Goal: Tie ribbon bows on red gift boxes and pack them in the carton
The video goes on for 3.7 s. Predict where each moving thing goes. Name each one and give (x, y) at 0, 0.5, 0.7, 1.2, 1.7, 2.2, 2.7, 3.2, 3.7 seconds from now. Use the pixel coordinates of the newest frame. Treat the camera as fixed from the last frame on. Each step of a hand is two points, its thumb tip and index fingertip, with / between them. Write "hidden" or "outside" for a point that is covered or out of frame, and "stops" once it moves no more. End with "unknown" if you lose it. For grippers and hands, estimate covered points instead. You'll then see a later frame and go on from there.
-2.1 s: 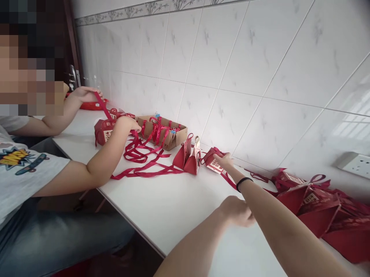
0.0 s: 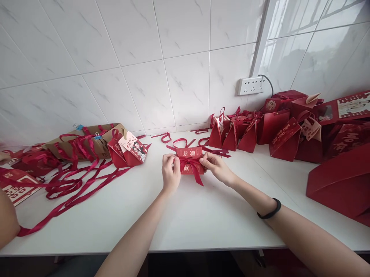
red gift box with cream double-happiness panel and bow: (190, 162) (192, 162) (191, 163) (191, 163) (203, 161) (198, 163) (191, 166) (196, 157) (198, 154)
left hand: (177, 157)/(179, 162) (180, 157)/(180, 162) (189, 161)/(177, 149) (193, 161)/(182, 150) (187, 161)/(193, 156) (177, 157)/(187, 149) (169, 152)/(181, 148) (187, 160)/(183, 154) (192, 165)/(185, 161)
right hand: (200, 157)/(206, 164) (201, 156)/(208, 162) (200, 160)/(209, 167) (198, 179)/(199, 146) (213, 146)/(202, 161) (207, 156)/(205, 146) (200, 185)/(198, 150) (198, 174)/(201, 145) (199, 168)/(204, 144)

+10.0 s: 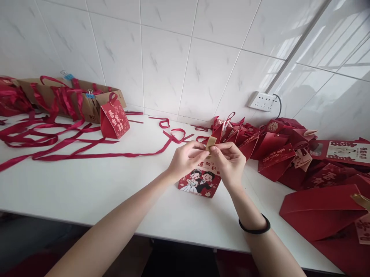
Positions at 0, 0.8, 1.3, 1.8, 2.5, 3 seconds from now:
left hand: (208, 156)/(206, 152) (203, 150)/(200, 152) (200, 155)/(200, 151) (199, 153)/(198, 152) stops
right hand: (211, 149)/(212, 149) (204, 156)/(202, 151) (206, 154)/(204, 151) (206, 154)/(206, 146) (203, 156)/(202, 152) (204, 154)/(209, 148)

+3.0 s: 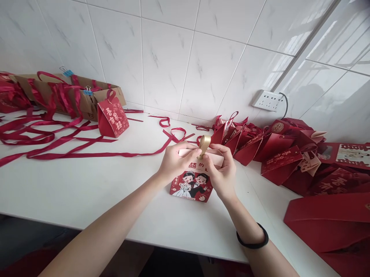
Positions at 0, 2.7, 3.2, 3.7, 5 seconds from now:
bride-and-groom gift box with gold loop: (194, 180) (201, 183) (173, 185) (217, 249) hidden
left hand: (201, 151)/(200, 152) (194, 142)/(188, 149) unknown

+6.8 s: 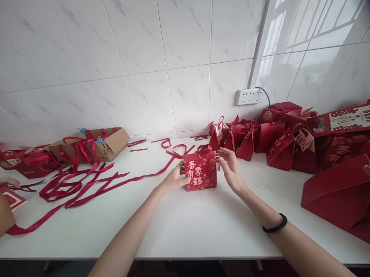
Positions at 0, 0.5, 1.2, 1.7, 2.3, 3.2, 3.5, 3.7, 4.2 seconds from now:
red triangular gift box with gold characters and red loop: (200, 171) (204, 182) (204, 186) (206, 185) (206, 187) (207, 186) (209, 187) (211, 191) (260, 209)
left hand: (193, 178)/(192, 164) (205, 161)/(206, 164) (211, 166)/(208, 170) (209, 167)/(207, 170) (209, 170)/(211, 170) (212, 171)/(211, 169) (210, 171)/(210, 170) (204, 177)/(203, 163) (214, 181)/(226, 190)
right hand: (220, 157)/(220, 152) (214, 167)/(216, 167) (214, 165)/(218, 167) (216, 162)/(216, 168) (214, 168)/(213, 165) (214, 162)/(214, 162) (212, 157)/(213, 159) (225, 170)/(231, 155) (266, 207)/(259, 210)

